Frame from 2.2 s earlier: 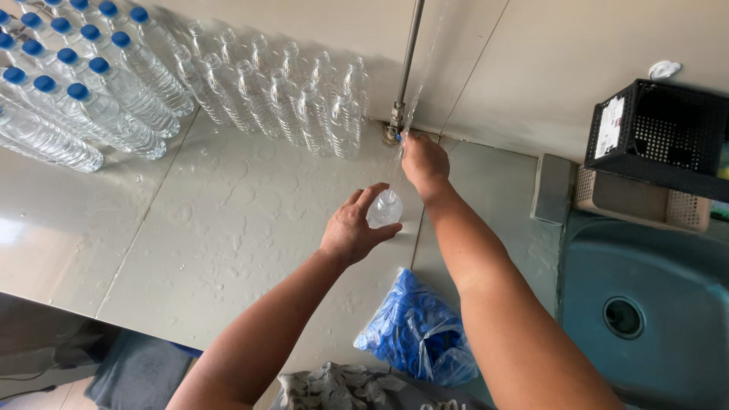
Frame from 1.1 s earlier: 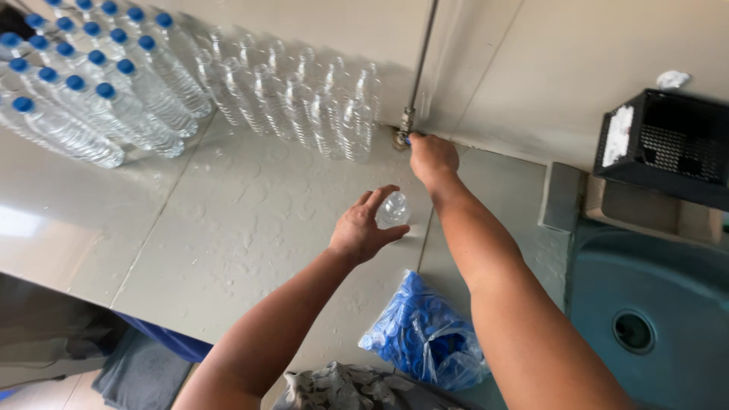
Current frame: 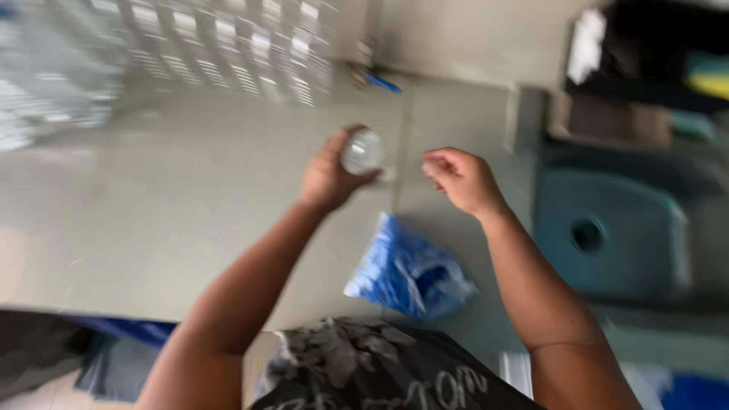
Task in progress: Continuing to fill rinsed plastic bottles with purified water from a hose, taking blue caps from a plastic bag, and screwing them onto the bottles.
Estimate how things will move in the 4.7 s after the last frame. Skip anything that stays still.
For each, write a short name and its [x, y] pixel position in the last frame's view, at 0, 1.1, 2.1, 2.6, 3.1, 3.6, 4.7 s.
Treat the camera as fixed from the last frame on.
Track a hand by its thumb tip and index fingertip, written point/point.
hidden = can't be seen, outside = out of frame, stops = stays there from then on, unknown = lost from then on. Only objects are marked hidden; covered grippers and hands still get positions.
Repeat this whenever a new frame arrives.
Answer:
clear plastic bottle: [362, 153] [348, 166] [362, 154] [358, 154] [311, 189] [329, 166] [224, 213]
blue bottle cap: hidden [376, 249] [353, 137] [352, 132] hidden hidden [195, 180]
left hand: [379, 174]/[362, 124] [372, 244]/[383, 251] [385, 170]/[373, 132] [382, 168]/[374, 131] [336, 205]/[349, 144] [293, 162]/[297, 165] [212, 219]/[182, 195]
right hand: [429, 167]/[425, 155] [367, 262]/[377, 242] [362, 150]/[366, 140] [350, 139]/[378, 134] [300, 151]/[337, 151] [344, 113]/[367, 142] [123, 196]/[168, 189]

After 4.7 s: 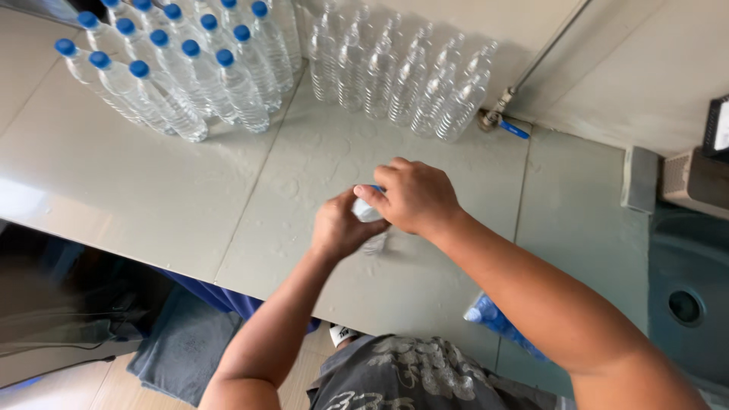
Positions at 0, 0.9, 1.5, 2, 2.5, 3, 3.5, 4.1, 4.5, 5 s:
clear plastic bottle: [370, 222] [209, 117] stops
blue bottle cap: [375, 189] [182, 73] hidden hidden hidden hidden hidden hidden hidden hidden
clear plastic bottle: [322, 66] [322, 66] [306, 94] [505, 181] [510, 181] [512, 192] stops
left hand: [394, 224]/[370, 199] [320, 105]/[289, 81] [326, 90]/[299, 58] [530, 195]/[525, 162] [535, 197]/[528, 161] [539, 205]/[530, 172] [537, 203]/[529, 169] [538, 204]/[530, 170] [536, 203]/[530, 170] [542, 203]/[529, 171]
right hand: [364, 190]/[389, 191] [538, 255]/[542, 261] [545, 220]/[545, 222] [520, 126]/[515, 139] [524, 121]/[523, 132] [522, 123]/[522, 135] [518, 121]/[519, 134] [516, 119]/[518, 134] [519, 122]/[518, 135] [513, 131]/[520, 139]

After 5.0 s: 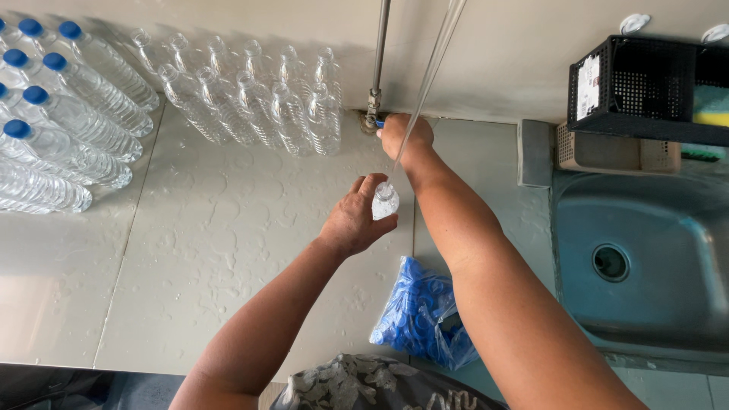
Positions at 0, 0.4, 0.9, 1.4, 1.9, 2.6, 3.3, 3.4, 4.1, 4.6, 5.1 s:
right hand: [383, 131]/[396, 136] [377, 112]/[402, 108] [379, 143]/[390, 137] [389, 127]/[393, 126] [387, 122]/[393, 125] [394, 118]/[393, 131] stops

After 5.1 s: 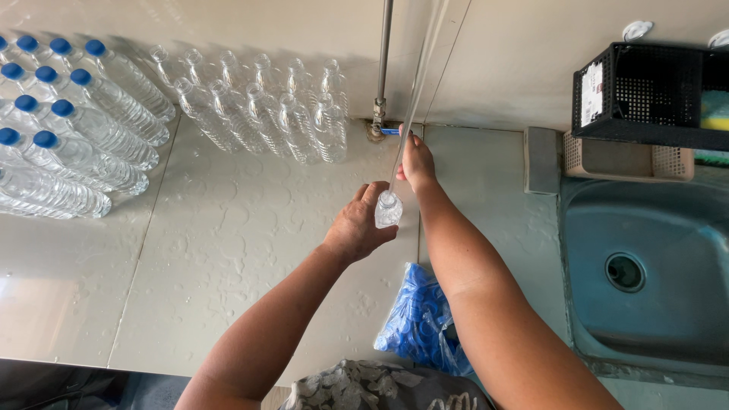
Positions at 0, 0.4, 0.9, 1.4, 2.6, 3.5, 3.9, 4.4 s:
left hand: [393, 230]/[388, 189] [393, 229]/[388, 189] [393, 231]/[388, 189] [393, 231]/[388, 190] [394, 231]/[389, 189] [396, 228]/[390, 184] [395, 228]/[390, 187] [390, 241]/[360, 183]
right hand: [401, 126]/[401, 139] [403, 128]/[402, 138] [404, 128]/[400, 143] [402, 128]/[400, 145] [402, 127]/[405, 128] [403, 158]/[413, 158] [469, 329]/[474, 331] [479, 326]/[480, 325]

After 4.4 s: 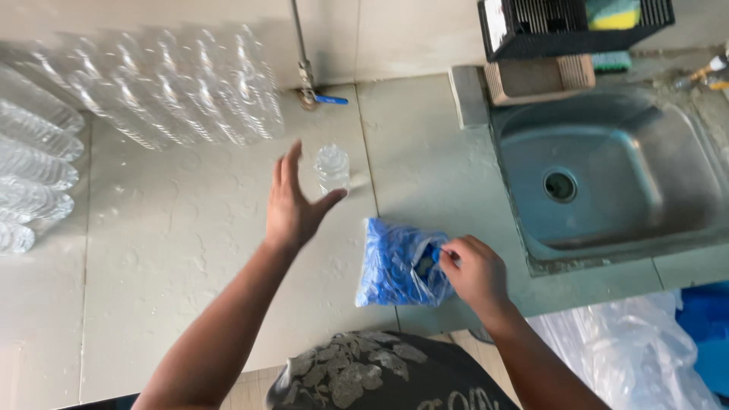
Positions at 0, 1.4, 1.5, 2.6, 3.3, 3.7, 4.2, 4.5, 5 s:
clear plastic bottle: [333, 171] [336, 167] [336, 165] [337, 165] [333, 164] [290, 203] [282, 194] [258, 222] [271, 221]
blue bottle cap: [448, 255] [341, 152] [341, 148] [340, 151] hidden hidden hidden [301, 184] hidden
left hand: [343, 194]/[300, 144] [358, 179]/[338, 146] [357, 178]/[338, 144] [359, 180]/[341, 145] [357, 175]/[342, 148] [262, 175]/[306, 168] [243, 197]/[233, 198] [216, 220]/[230, 232] [226, 214]/[248, 228]
right hand: [443, 255]/[444, 254] [328, 167]/[329, 149] [324, 165]/[334, 143] [330, 167]/[340, 141] [314, 145]/[336, 141] [294, 150]/[323, 159] [308, 152]/[321, 166] [241, 226]/[269, 188] [240, 199]/[287, 192]

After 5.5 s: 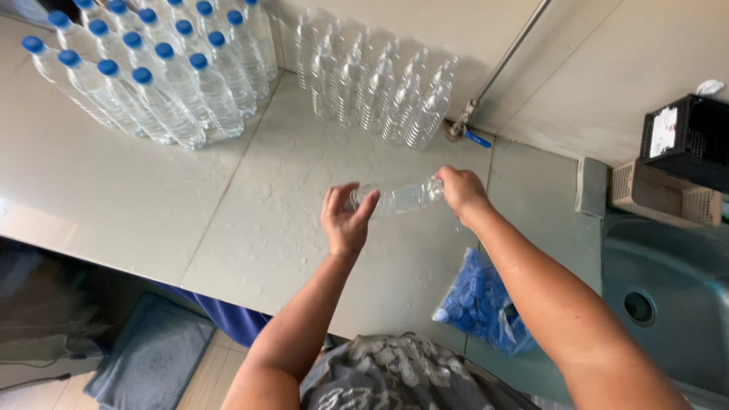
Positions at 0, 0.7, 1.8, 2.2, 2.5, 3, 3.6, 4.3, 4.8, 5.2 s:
clear plastic bottle: [396, 197] [340, 214] [201, 124] stops
clear plastic bottle: [428, 117] [428, 117] [428, 117] [439, 120] [464, 176] [469, 188] [470, 194] [470, 187] [470, 186] [466, 181]
blue valve handle: [477, 139] [477, 139] [477, 139] [477, 139] [477, 139] [467, 131] [468, 127] [461, 127] [465, 126] hidden
left hand: [378, 193]/[357, 186] [357, 225]/[334, 196] [297, 143]/[255, 128] [447, 203]/[431, 170] [475, 194]/[477, 148] [479, 204]/[484, 163] [481, 207]/[483, 173] [496, 205]/[487, 155] [494, 196]/[486, 171] [485, 190]/[475, 162]
right hand: [438, 176]/[440, 196] [329, 183]/[348, 194] [440, 187]/[454, 170] [434, 120]/[458, 103] [469, 180]/[478, 156] [476, 131]/[474, 142] [478, 126]/[478, 135] [470, 125]/[465, 134] [473, 125]/[472, 133] [456, 119]/[456, 126]

